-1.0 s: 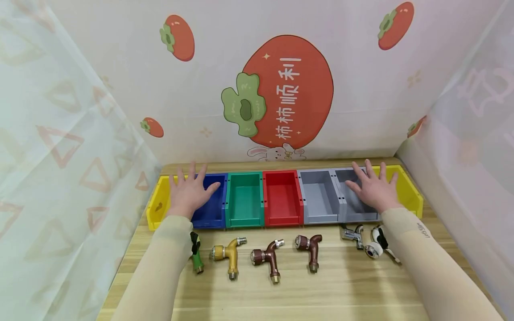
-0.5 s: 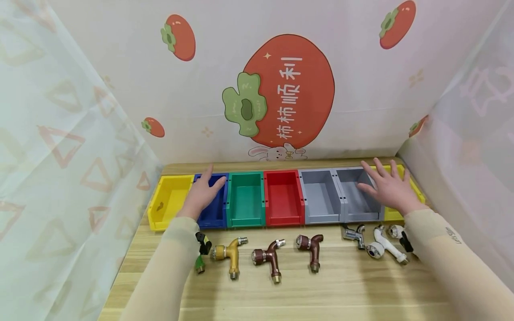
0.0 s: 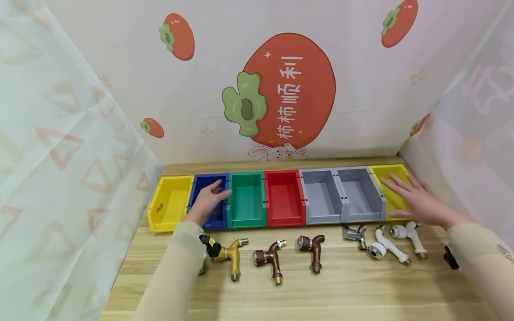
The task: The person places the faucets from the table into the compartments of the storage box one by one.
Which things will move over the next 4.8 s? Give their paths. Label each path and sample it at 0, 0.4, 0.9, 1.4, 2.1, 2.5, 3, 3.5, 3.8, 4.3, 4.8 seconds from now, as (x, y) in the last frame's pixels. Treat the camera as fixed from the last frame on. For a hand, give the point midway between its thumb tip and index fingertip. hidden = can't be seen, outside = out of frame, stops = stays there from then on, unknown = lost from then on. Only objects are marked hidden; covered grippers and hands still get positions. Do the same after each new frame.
white faucet: (410, 234) (410, 234) (410, 234) (410, 234) (410, 234) (411, 235) (407, 226) (408, 210) (410, 203) (408, 194) (406, 187)
right hand: (383, 197) (400, 221) (403, 241) (404, 248) (406, 249) (407, 248) (411, 236) (407, 223) (407, 217) (404, 208) (401, 203)

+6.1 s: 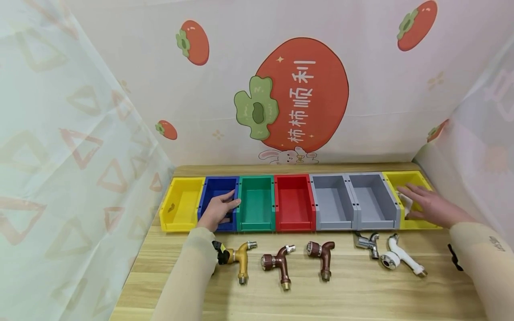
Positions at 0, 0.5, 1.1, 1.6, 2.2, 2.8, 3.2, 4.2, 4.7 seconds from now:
right hand: (398, 203) (399, 201) (399, 200) (409, 213) (403, 255) (402, 269) (403, 275) (403, 272) (396, 263)

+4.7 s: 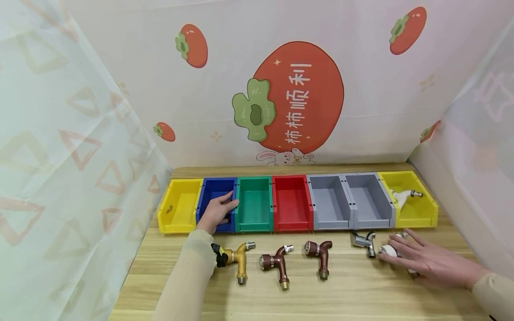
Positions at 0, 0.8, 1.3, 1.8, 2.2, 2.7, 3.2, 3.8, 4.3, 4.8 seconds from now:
white faucet: (398, 252) (383, 214) (374, 201) (370, 198) (369, 197) (368, 197) (367, 201) stops
right hand: (393, 260) (383, 220) (373, 209) (370, 209) (369, 208) (368, 209) (367, 210) (365, 214) (363, 228) (364, 246)

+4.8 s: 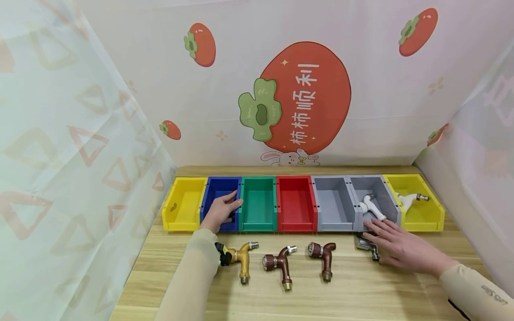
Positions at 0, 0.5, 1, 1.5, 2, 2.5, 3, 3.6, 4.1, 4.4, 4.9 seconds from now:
small chrome faucet: (367, 245) (362, 248) (359, 250) (358, 250) (356, 248) (346, 222) (337, 209) (333, 202) (332, 200) (331, 205) (332, 209)
right hand: (368, 248) (365, 255) (361, 261) (359, 258) (359, 253) (349, 228) (339, 213) (333, 208) (329, 206) (328, 205) (324, 219)

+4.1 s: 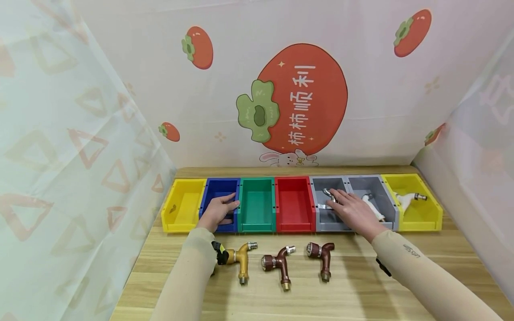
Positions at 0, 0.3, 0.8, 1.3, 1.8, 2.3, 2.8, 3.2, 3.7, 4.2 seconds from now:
dark brown faucet: (323, 254) (323, 254) (323, 254) (323, 254) (323, 254) (323, 254) (321, 256) (317, 254) (313, 230) (305, 215)
right hand: (327, 206) (326, 205) (322, 219) (319, 251) (315, 274) (314, 276) (310, 274) (309, 271) (305, 248) (298, 235)

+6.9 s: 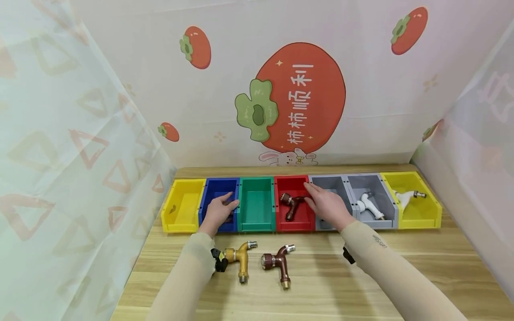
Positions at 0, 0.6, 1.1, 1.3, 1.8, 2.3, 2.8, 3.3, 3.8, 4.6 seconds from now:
brown faucet with silver spout: (279, 260) (279, 260) (279, 260) (279, 260) (281, 261) (280, 260) (279, 251) (271, 229) (263, 208) (258, 200)
left hand: (232, 197) (265, 217) (287, 266) (290, 275) (286, 276) (283, 277) (281, 267) (273, 244) (268, 222) (265, 212)
right hand: (301, 193) (309, 200) (310, 202) stops

